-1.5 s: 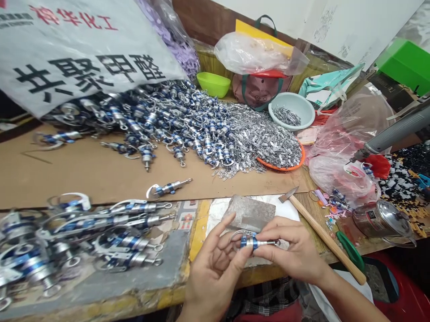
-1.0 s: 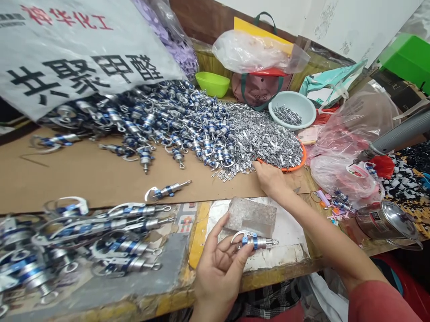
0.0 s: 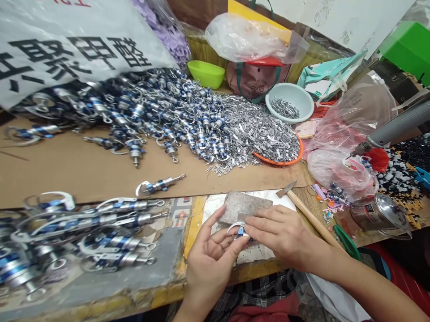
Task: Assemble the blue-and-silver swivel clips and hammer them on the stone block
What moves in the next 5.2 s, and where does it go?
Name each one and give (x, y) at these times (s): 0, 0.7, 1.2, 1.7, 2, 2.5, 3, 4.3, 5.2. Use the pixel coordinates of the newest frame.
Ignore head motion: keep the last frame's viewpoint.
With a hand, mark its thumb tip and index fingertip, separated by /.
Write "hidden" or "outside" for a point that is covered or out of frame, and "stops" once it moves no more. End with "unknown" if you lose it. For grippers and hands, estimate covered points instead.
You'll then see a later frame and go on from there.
wooden-handled hammer: (316, 223) (298, 228) (302, 232) (319, 227) stops
left hand: (245, 234)/(223, 208) (247, 233)/(224, 207) (248, 234)/(227, 208) (236, 226)/(238, 225) (233, 229)/(240, 227) (231, 233)/(234, 215) (228, 237)/(233, 236) (246, 231)/(223, 205) (247, 232)/(224, 205)
right hand: (256, 237)/(242, 233) (297, 231)/(284, 212) (301, 233)/(288, 214) (275, 181)/(264, 177) (250, 172)/(242, 174) (245, 212)/(237, 201) (250, 250)/(241, 246) (271, 170)/(265, 169) (245, 221)/(239, 230)

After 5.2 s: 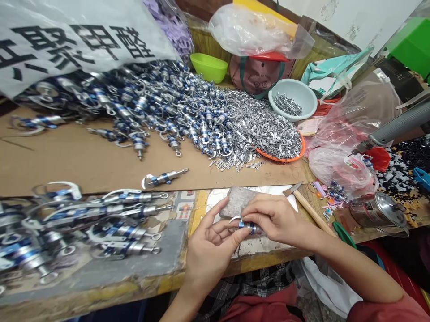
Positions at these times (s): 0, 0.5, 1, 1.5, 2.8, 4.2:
wooden-handled hammer: (318, 219) (318, 219) (320, 207) (305, 226) hidden (322, 231)
left hand: (250, 225)/(227, 199) (249, 226)/(227, 199) (249, 227)/(227, 200) (250, 227)/(225, 199) (240, 224)/(248, 217) (241, 233)/(242, 223)
right hand: (248, 215)/(242, 222) (248, 216)/(234, 206) (298, 199)/(298, 189) (283, 231)/(268, 208) (266, 170)/(258, 168) (258, 242)/(248, 239)

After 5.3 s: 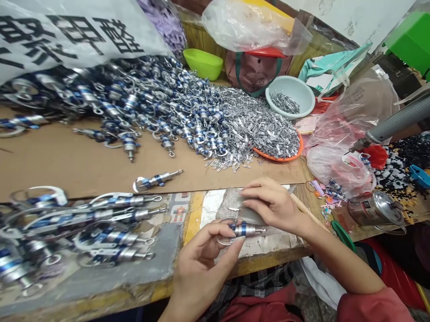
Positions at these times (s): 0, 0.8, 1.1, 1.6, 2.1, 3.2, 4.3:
blue-and-silver swivel clip: (243, 230) (233, 244) (238, 248) (241, 247) (249, 249) (252, 237) (248, 231)
left hand: (239, 239)/(231, 238) (230, 252)/(210, 221) (231, 250)/(239, 239) (235, 249)/(240, 250) (243, 242)/(245, 242) (253, 237)/(229, 207) (254, 233)/(229, 203)
right hand: (243, 204)/(237, 202) (248, 242)/(235, 251) (245, 254)/(242, 250) (259, 264)/(247, 264) (263, 260)/(251, 259) (253, 169)/(244, 168) (246, 219)/(238, 220)

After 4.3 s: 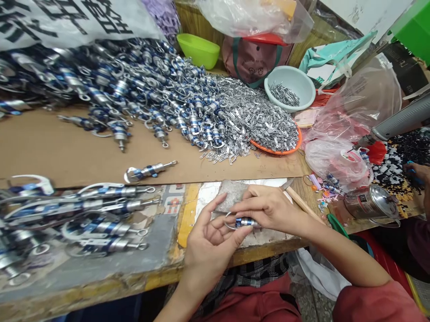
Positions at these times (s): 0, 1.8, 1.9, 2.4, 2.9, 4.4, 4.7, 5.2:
wooden-handled hammer: (316, 219) (310, 210) (307, 213) stops
blue-and-silver swivel clip: (244, 222) hidden hidden hidden (136, 188) stops
blue-and-silver swivel clip: (150, 171) (150, 171) (146, 164) (160, 172) (206, 193) (241, 227) (244, 229) (243, 222)
right hand: (242, 211)/(234, 211) (278, 181)/(274, 179) (273, 178)/(269, 176) (241, 163)/(234, 168) (251, 165)/(244, 158) (259, 236)/(245, 237) (262, 234)/(248, 236) (257, 177)/(252, 179)

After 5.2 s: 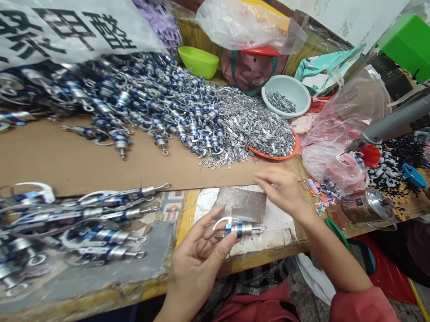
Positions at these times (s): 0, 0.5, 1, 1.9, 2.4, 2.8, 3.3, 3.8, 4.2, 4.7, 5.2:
wooden-handled hammer: (302, 218) (302, 218) (302, 218) (302, 218) (298, 207) (296, 222) (297, 208) hidden hidden hidden hidden
blue-and-silver swivel clip: (239, 228) (241, 226) (240, 227) (242, 226) (243, 225) (244, 225) (243, 226) (228, 247) (226, 245) (229, 251) (229, 249)
left hand: (235, 231)/(223, 209) (241, 228)/(221, 201) (239, 230)/(220, 202) (241, 231)/(230, 205) (239, 230)/(227, 205) (240, 230)/(226, 205) (241, 230)/(235, 218) (216, 246)/(216, 245) (212, 243)/(214, 238) (215, 247)/(218, 242) (217, 246)/(222, 242)
right hand: (254, 183)/(249, 184) (256, 170)/(250, 169) (250, 214)/(239, 222) (271, 218)/(250, 212) (294, 213)/(291, 203) (302, 235)/(283, 222) (298, 218)/(291, 200) (262, 173)/(251, 170) (252, 167)/(239, 166) (253, 165)/(245, 167) (252, 170)/(243, 169)

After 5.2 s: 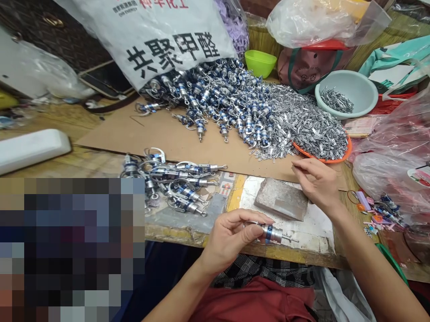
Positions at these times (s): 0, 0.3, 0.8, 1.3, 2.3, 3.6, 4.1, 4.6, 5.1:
blue-and-silver swivel clip: (270, 233) (281, 227) (278, 231) (283, 233) (281, 239) (285, 230) (285, 227) (284, 224) (286, 221)
left hand: (264, 227)/(267, 225) (279, 229)/(285, 223) (279, 236)/(294, 220) (274, 238)/(290, 220) (269, 235)/(278, 238) (288, 236)/(278, 207) (282, 225)/(269, 201) (283, 222)/(269, 199) (284, 221)/(264, 196)
right hand: (297, 168)/(289, 165) (293, 227)/(286, 223) (291, 235)/(280, 233) (293, 235)/(286, 234) (292, 258)/(281, 252) (298, 248)/(291, 238) (301, 164)/(297, 166) unknown

